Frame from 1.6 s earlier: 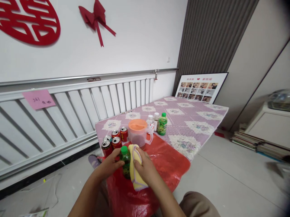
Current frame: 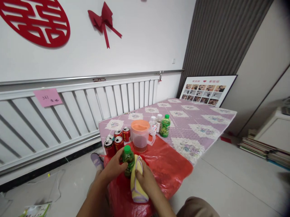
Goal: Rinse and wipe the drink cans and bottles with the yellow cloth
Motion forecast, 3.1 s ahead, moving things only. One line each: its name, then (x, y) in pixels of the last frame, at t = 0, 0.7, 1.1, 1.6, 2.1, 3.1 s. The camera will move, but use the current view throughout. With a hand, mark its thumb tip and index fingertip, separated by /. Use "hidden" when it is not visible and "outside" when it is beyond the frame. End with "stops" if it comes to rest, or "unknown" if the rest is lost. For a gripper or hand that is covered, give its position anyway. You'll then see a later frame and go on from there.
yellow cloth: (138, 179) (138, 174) (135, 165) (137, 178) (134, 170) (138, 180)
left hand: (128, 164)/(128, 147) (127, 162)/(126, 149) (127, 162)/(127, 149) (126, 162)/(125, 149) (127, 162)/(126, 148) (127, 160)/(121, 147)
right hand: (138, 169)/(138, 157) (137, 166)/(136, 154) (135, 160)/(133, 146) (136, 169)/(138, 157) (136, 164)/(137, 151) (137, 170)/(138, 158)

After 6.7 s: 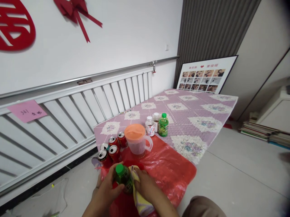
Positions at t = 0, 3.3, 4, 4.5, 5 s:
yellow cloth: (141, 194) (138, 187) (140, 183) (117, 165) hidden
right hand: (137, 181)/(133, 169) (137, 180)/(132, 165) (141, 179)/(135, 163) (122, 175)/(113, 168) unknown

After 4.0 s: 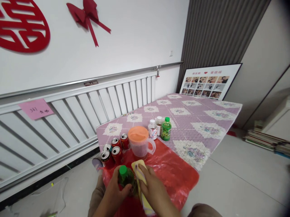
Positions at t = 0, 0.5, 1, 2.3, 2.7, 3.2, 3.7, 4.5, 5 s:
green plastic drink bottle: (127, 180) (127, 179) (127, 179) (124, 181) (124, 179) (123, 177) (124, 177) (125, 177) (126, 173)
yellow cloth: (142, 186) (121, 166) hidden (137, 198) (137, 199) (136, 192) (136, 197) (137, 195) (136, 189)
left hand: (127, 184)/(123, 167) (129, 185)/(127, 172) (128, 185)/(125, 167) (125, 186)/(123, 167) stops
right hand: (143, 181)/(138, 165) (126, 176)/(117, 168) unknown

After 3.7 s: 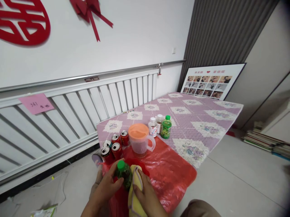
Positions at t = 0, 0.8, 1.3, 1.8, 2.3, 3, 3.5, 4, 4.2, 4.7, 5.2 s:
green plastic drink bottle: (124, 172) (125, 172) (126, 169) (126, 170) (126, 169) (127, 168) (126, 166) (127, 166) (127, 167) (125, 167) (124, 164)
yellow cloth: (135, 192) (136, 189) (136, 184) (136, 184) (137, 187) (137, 185) (135, 180) (137, 184) (136, 183) (135, 186) (132, 178)
right hand: (137, 185)/(138, 169) (137, 181)/(139, 166) (137, 177)/(138, 163) (138, 177)/(139, 162) (137, 178)/(138, 164) (138, 178)/(139, 165) (138, 174)/(140, 159) (137, 177)/(139, 165) (138, 176)/(139, 163) (136, 177)/(137, 164) (135, 174)/(137, 157)

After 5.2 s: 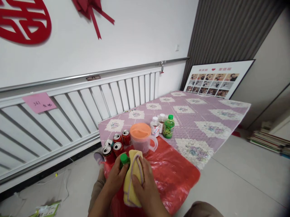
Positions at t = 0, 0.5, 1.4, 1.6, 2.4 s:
green plastic drink bottle: (125, 165) (126, 167) (128, 169) stops
yellow cloth: (133, 178) (135, 184) (159, 177) (159, 171) (157, 168)
right hand: (137, 174)/(139, 157) (137, 178)/(139, 163) (158, 170)/(158, 157) (160, 173)/(158, 161) (158, 176)/(157, 163)

